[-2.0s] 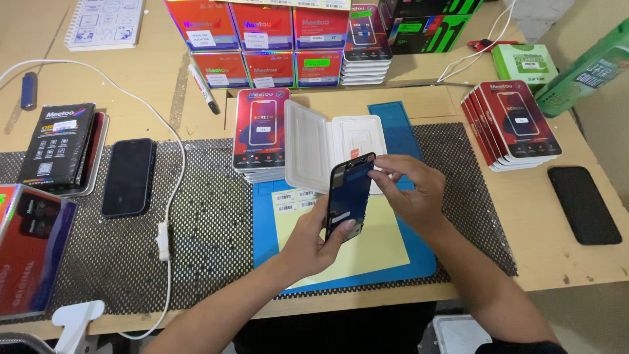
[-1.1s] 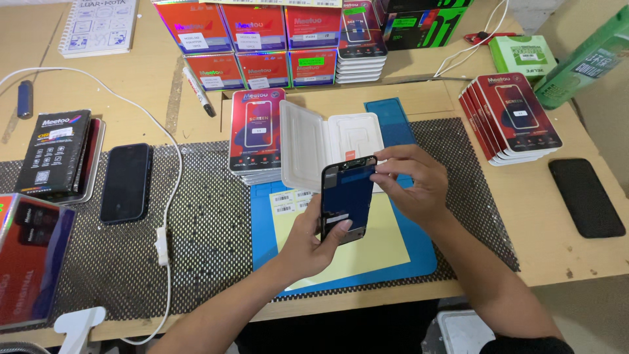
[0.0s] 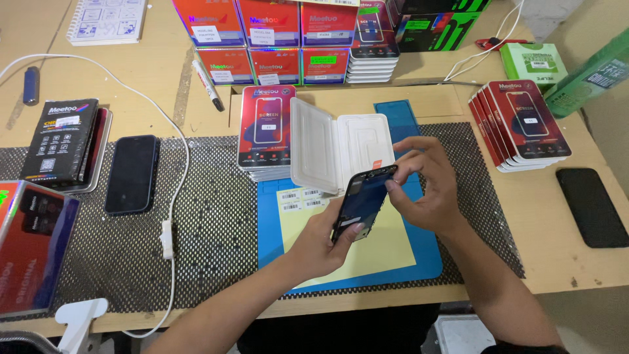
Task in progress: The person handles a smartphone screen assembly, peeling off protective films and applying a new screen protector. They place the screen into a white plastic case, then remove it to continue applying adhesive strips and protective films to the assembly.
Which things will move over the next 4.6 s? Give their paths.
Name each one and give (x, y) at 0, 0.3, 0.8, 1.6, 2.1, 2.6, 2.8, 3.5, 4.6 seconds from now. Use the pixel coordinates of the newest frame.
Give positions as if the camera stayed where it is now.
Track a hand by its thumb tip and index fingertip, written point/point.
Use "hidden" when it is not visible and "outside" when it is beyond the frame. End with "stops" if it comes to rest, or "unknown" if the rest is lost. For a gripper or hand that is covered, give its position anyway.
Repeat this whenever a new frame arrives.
phone screen assembly: (363, 204) (362, 201) (357, 197) (355, 196) (348, 189) (308, 160) (253, 138) stops
left hand: (361, 224)/(360, 202) (361, 221)/(361, 199) (356, 217)/(355, 191) (354, 216)/(352, 190) (346, 212)/(310, 161) (309, 188)/(302, 163) (267, 164)/(251, 147) stops
right hand: (390, 176)/(397, 180) (389, 176)/(398, 182) (386, 174)/(391, 178) (383, 178)/(380, 187) (361, 210)/(361, 211) (383, 183)/(388, 178) (343, 204)/(340, 203) (304, 202)/(311, 206) (334, 203)/(340, 212)

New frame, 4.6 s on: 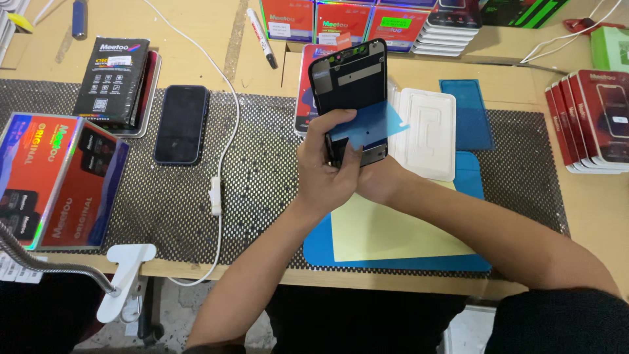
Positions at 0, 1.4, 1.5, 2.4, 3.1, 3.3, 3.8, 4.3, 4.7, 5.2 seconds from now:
phone screen assembly: (350, 105) (372, 119) (382, 124) (433, 184) (446, 197) (445, 195) (436, 185) stops
small barcode sticker: hidden (382, 203) (413, 186) (440, 176) (451, 185) (449, 186) (439, 171) stops
left hand: (357, 135)/(354, 113) (368, 152)/(373, 130) (375, 157)/(383, 138) (406, 211)/(431, 199) (424, 216)/(449, 212) (423, 214)/(446, 208) (438, 205)/(446, 178) (427, 202)/(410, 139) (428, 204)/(407, 138) (430, 208)/(409, 141)
right hand: (379, 183)/(384, 192) (385, 208)/(387, 204) (415, 185)/(415, 183) (445, 178)/(468, 171) (432, 191)/(458, 146) (447, 195)/(457, 146) (488, 179)/(444, 144) (441, 186)/(423, 173) (435, 195)/(422, 178) (430, 195)/(419, 174)

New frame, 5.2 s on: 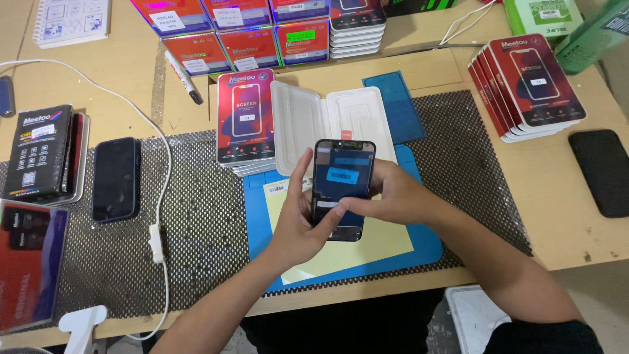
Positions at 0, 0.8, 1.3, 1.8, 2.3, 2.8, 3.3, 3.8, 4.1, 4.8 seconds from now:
phone screen assembly: (341, 190) (350, 197) (352, 197) (351, 197) (352, 199) (352, 197) (346, 192) (348, 195) (344, 191) (329, 181)
small barcode sticker: (342, 176) hidden hidden hidden (355, 184) (354, 183) (348, 177) (351, 182) (346, 181) (330, 167)
left hand: (342, 214)/(308, 153) (348, 214)/(347, 187) (350, 214)/(350, 188) (351, 214)/(349, 186) (353, 215)/(353, 190) (352, 215)/(350, 189) (349, 209)/(345, 187) (348, 212)/(343, 188) (346, 208)/(339, 185) (333, 197)/(322, 170)
right hand: (342, 201)/(330, 182) (341, 186)/(339, 169) (335, 179)/(336, 165) (337, 179)/(339, 179) (342, 157)/(351, 184) (349, 153)/(357, 189) (364, 155)/(360, 181) (358, 157)/(378, 193) (358, 154)/(364, 186) (354, 181)/(336, 158)

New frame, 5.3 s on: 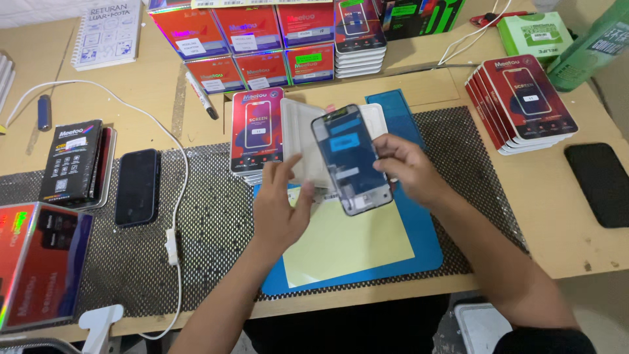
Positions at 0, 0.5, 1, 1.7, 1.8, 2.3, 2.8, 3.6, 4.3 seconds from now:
phone screen assembly: (351, 160) (364, 144) (333, 213) (341, 223) (343, 222) (338, 219) (337, 219) (321, 237) (321, 237)
hinged white case with red green-labelled lid: (326, 146) (330, 160) (306, 236) (310, 235) (311, 234) (306, 233) (305, 233) (307, 237) (305, 239)
small barcode sticker: (345, 143) (361, 124) (327, 195) (336, 207) (336, 205) (334, 203) (334, 203) (323, 220) (323, 220)
left hand: (309, 182)/(301, 157) (287, 177)/(289, 168) (273, 289)/(260, 286) (294, 274)/(263, 280) (295, 274)/(264, 279) (297, 274)/(264, 278) (293, 274)/(260, 275) (299, 286)/(266, 267) (274, 294)/(258, 262)
right hand: (373, 163)/(365, 155) (382, 148)/(377, 134) (350, 219)/(343, 205) (347, 223)/(370, 221) (347, 219)/(365, 222) (343, 221)/(366, 222) (349, 227)/(347, 191) (347, 210)/(331, 187) (375, 162)/(376, 139)

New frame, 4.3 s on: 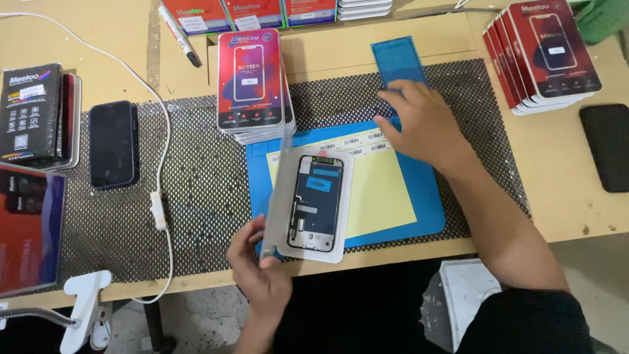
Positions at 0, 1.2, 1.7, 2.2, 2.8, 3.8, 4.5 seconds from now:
hinged white case with red green-labelled lid: (300, 202) (284, 199) stops
translucent blue protective sheet: (399, 69) (304, 181) (313, 176) (311, 189) (320, 195) stops
left hand: (269, 261)/(250, 227) (235, 252)/(234, 231) (240, 254)/(209, 259) (300, 238)/(284, 224) (319, 245)/(303, 228) (327, 247)/(321, 238) (327, 248)/(314, 235)
right hand: (378, 119)/(380, 93) (339, 207)/(336, 188) (343, 211)/(331, 209) (341, 230)/(308, 182) (336, 164)/(328, 149) (331, 161)/(318, 147) (337, 155)/(329, 152)

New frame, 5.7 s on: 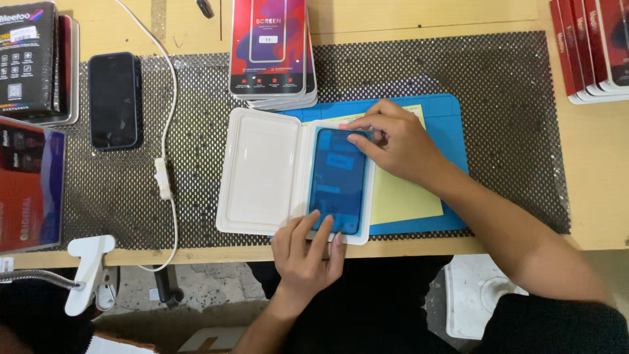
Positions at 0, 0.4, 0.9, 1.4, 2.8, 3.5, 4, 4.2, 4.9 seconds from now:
hinged white case with red green-labelled lid: (299, 177) (298, 175) (337, 178) (335, 183) (445, 54) (491, 43) (479, 49) stops
red Meetoo screen box: (268, 41) (268, 41) (268, 41) (268, 41) (268, 41) (268, 41) (269, 31) (274, 28) (338, 159)
left hand: (338, 234)/(331, 221) (246, 242)/(199, 228) (372, 243)/(364, 215) (336, 224)/(295, 183) (385, 185)/(381, 122) (382, 177)/(391, 121) (313, 95)/(260, 40) (323, 95)/(270, 28) (360, 231)/(343, 185)
right hand: (352, 138)/(342, 127) (358, 131)/(356, 123) (368, 155)/(366, 119) (362, 157)/(371, 125) (412, 98)/(458, 22) (427, 75)/(465, 19) (375, 145)/(370, 125) (381, 138)/(378, 118) (386, 133)/(384, 110)

